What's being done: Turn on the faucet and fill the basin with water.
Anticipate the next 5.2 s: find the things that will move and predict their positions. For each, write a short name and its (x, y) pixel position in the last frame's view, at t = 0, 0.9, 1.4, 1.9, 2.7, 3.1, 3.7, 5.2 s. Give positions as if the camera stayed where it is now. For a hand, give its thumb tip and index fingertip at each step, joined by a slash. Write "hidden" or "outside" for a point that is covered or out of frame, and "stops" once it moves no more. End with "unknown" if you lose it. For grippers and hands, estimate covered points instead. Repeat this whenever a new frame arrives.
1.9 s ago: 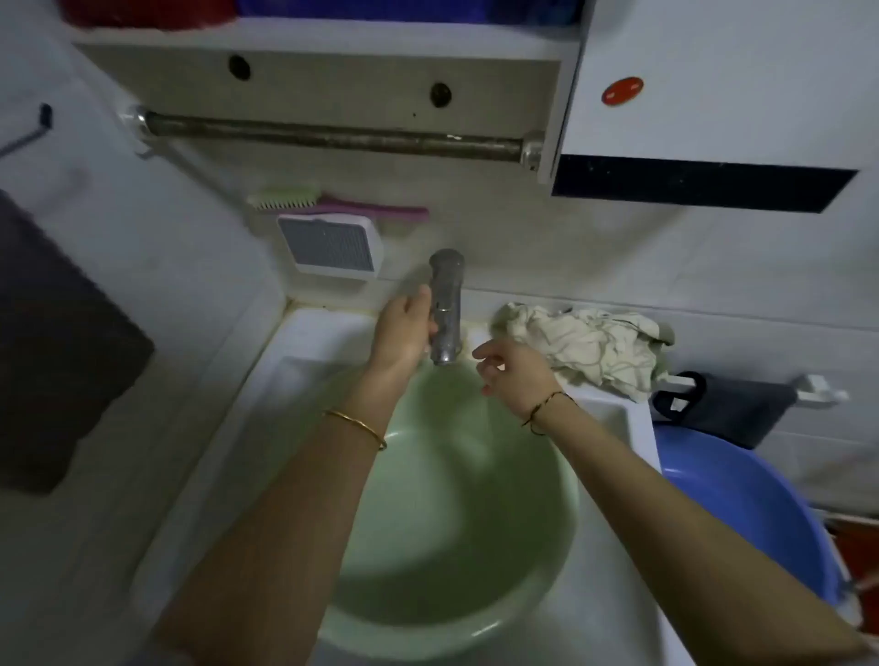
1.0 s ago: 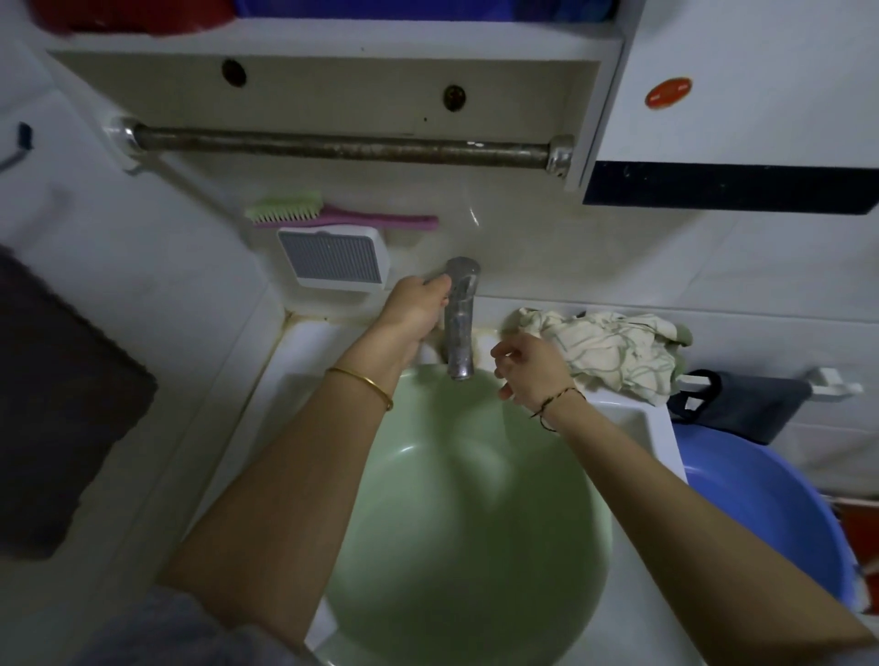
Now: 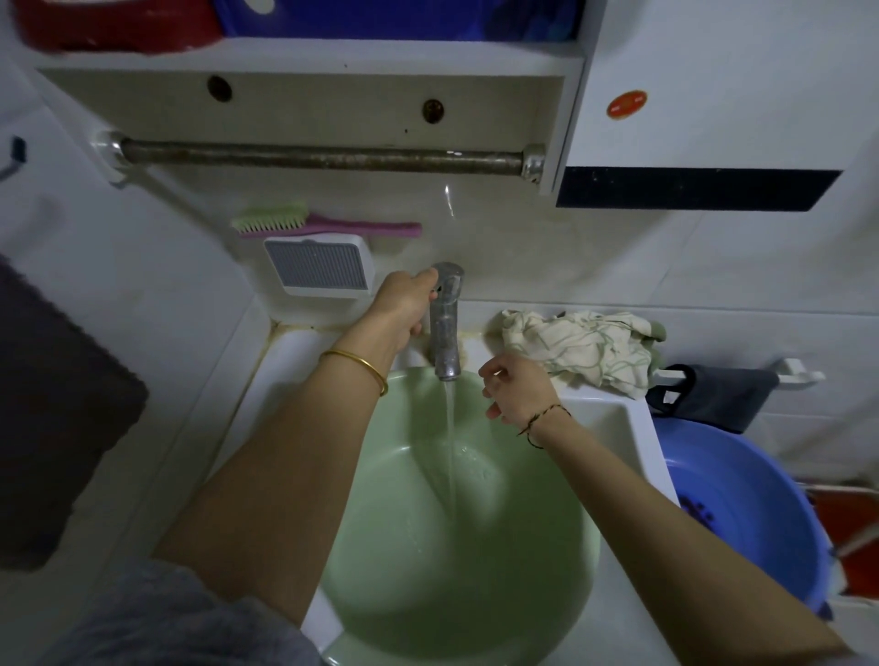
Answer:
left hand: (431, 268)/(436, 286) (375, 397)/(362, 381) (350, 462)/(330, 418) (377, 468)/(349, 423) (391, 458)/(351, 416) (389, 458)/(351, 415) (390, 455)/(354, 418) (388, 460)/(356, 421)
right hand: (492, 373)/(478, 373) (512, 436)/(506, 410) (523, 477)/(525, 435) (533, 470)/(544, 425) (528, 461)/(539, 425) (526, 460)/(533, 428) stops

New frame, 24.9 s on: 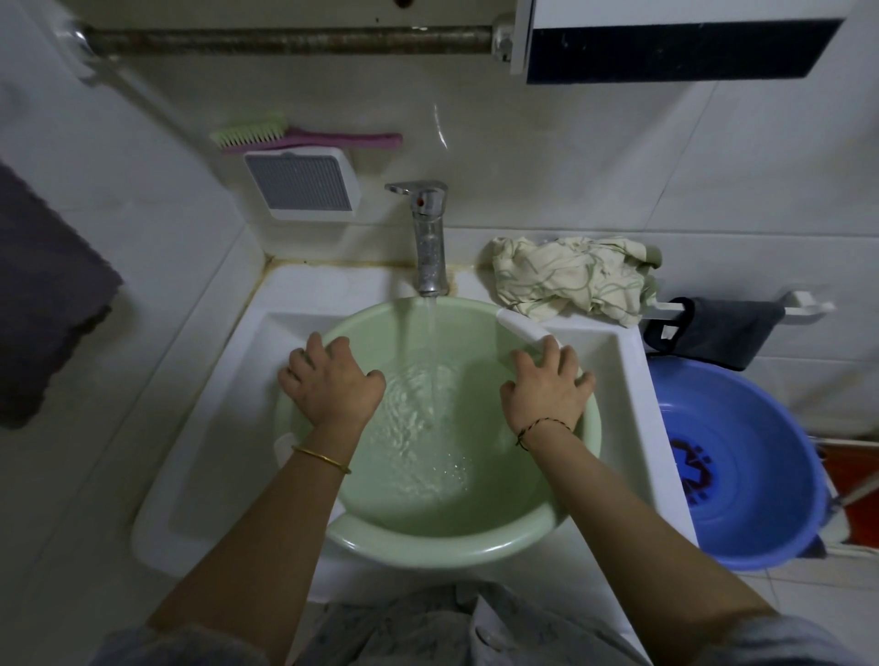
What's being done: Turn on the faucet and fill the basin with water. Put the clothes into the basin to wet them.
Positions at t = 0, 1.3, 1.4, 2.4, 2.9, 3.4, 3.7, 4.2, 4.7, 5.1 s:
chrome faucet lever: (418, 188) (418, 188) (418, 188) (412, 200) (415, 211) stops
cream garment with green lines: (573, 279) (573, 279) (573, 279) (569, 271) (560, 267) (439, 442) (436, 458) (437, 432) (432, 441) (434, 427)
left hand: (370, 376)/(341, 341) (368, 379)/(342, 345) (367, 379)/(342, 347) (428, 251)/(425, 199) (458, 306)/(477, 255) (422, 408)/(422, 365) (438, 441)/(423, 394) (430, 395)/(427, 358) (415, 452)/(428, 388) (404, 442)/(424, 372)
right hand: (510, 381)/(516, 354) (510, 382)/(515, 356) (510, 383)/(516, 355) (548, 311)/(555, 252) (560, 264)/(568, 256) (484, 392)/(477, 373) (457, 441)/(437, 379) (487, 415)/(488, 401) (463, 443)/(449, 394) (466, 454)/(434, 383)

